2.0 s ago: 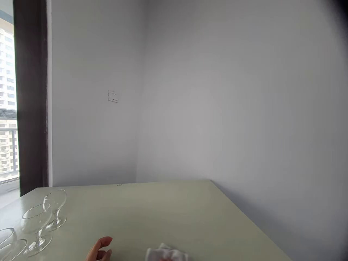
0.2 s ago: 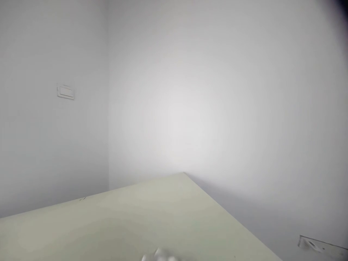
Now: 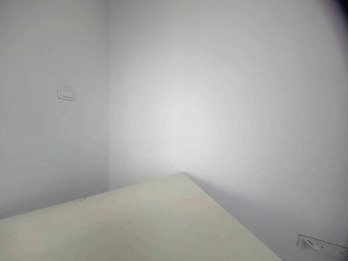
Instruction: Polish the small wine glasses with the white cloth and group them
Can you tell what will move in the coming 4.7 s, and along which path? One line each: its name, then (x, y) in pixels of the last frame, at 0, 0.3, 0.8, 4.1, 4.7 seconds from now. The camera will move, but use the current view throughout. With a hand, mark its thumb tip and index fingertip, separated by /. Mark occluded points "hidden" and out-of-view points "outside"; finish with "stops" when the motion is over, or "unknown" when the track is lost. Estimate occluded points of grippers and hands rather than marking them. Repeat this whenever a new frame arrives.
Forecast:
white cloth: (169, 243) (179, 228) (193, 210) outside (133, 239)
small clear wine glass: outside outside outside (88, 234) (95, 241)

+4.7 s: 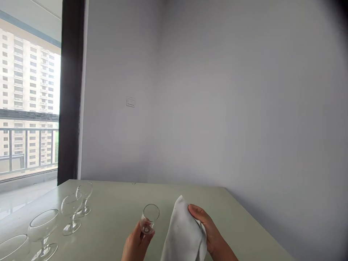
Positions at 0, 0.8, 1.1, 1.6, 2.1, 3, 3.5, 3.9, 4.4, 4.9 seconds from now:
white cloth: (183, 233) (154, 245) (157, 241) (170, 246) (175, 253) (162, 244) (174, 252) (182, 208) (177, 222) (170, 233)
small clear wine glass: (149, 219) (153, 228) (153, 227) (163, 236) (165, 254) (160, 226) (164, 258) (153, 223) (166, 227) (162, 227)
left hand: (152, 230)/(150, 227) (138, 233)/(147, 223) (143, 228)/(151, 218) (159, 248)/(161, 243) (160, 253)/outside (151, 235)/(156, 224) outside (150, 223)/(156, 238) (158, 234)/(165, 260) (157, 232)/(163, 239)
right hand: (190, 206)/(191, 216) outside/(145, 228) (156, 235)/(152, 237) (175, 255)/(173, 255) outside/(175, 260) (165, 221)/(164, 228) outside (180, 221)/(173, 202) (177, 207)/(172, 201) unknown

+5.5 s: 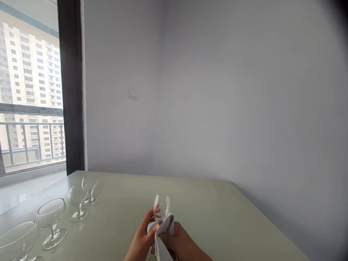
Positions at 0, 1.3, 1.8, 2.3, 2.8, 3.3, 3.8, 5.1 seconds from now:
white cloth: (163, 238) (151, 251) (152, 250) (152, 250) (162, 249) (143, 236) (143, 236) (145, 246)
small clear wine glass: (160, 215) (145, 212) (135, 210) (127, 210) (148, 226) (205, 191) (205, 193) (205, 195)
small clear wine glass: (19, 242) (19, 242) (19, 242) (19, 242) (19, 242) (19, 242) (19, 242) (2, 260)
left hand: (157, 223)/(156, 208) (155, 217)/(151, 214) (152, 217)/(146, 212) (146, 211)/(139, 209) (163, 228)/(157, 220) unknown
right hand: (159, 231)/(153, 232) (155, 239)/(160, 241) unknown

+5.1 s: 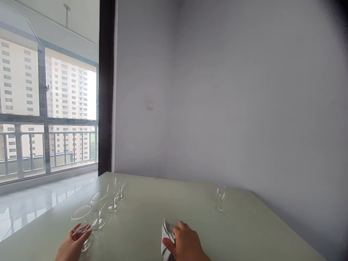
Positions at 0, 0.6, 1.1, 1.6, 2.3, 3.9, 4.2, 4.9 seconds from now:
white cloth: (167, 239) (173, 226) (182, 218) (178, 219) (183, 216) (195, 198) (190, 204) (183, 214)
small clear wine glass: (83, 225) (115, 218) (173, 204) (177, 208) (179, 209) (189, 218) (184, 212) (172, 197)
left hand: (91, 225)/(85, 225) (118, 222)/(117, 219) (166, 206)/(165, 199) (168, 215)/(171, 208) (174, 216)/(172, 215) (174, 233)/(184, 244) (173, 225)/(180, 244) (161, 203)/(171, 203)
right hand: (166, 238)/(173, 239) (178, 211)/(182, 217) (181, 204)/(176, 203) (177, 215)/(178, 217) (184, 211)/(183, 213) (197, 199)/(193, 197) unknown

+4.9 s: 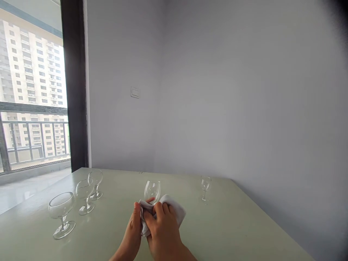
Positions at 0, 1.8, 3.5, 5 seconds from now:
white cloth: (166, 210) hidden (144, 231) (147, 250)
small clear wine glass: (151, 197) (133, 198) (216, 189) (217, 190)
small clear wine glass: (63, 215) (63, 215) (63, 215) (82, 221)
left hand: (140, 203)/(153, 201) (148, 203)/(148, 212) (163, 229)/(163, 214) (93, 216)/(90, 216)

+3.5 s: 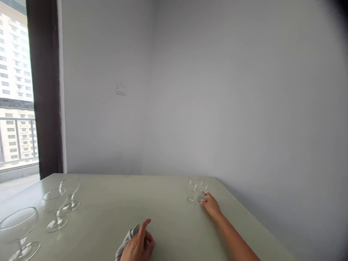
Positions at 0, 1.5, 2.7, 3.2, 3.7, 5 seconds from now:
white cloth: (128, 243) outside (153, 240) (153, 242) hidden (157, 249)
small clear wine glass: (21, 233) (45, 244) (144, 222) (149, 235) (151, 233) (151, 237)
left hand: (149, 238)/(150, 221) (63, 234)/(60, 235) (138, 227)/(140, 218) (137, 234)/(146, 222) (143, 239)/(143, 234) (139, 243)/(141, 243)
right hand: (203, 199)/(204, 198) (127, 259)/(135, 249) (158, 226)/(154, 224) (146, 260)/(143, 242) unknown

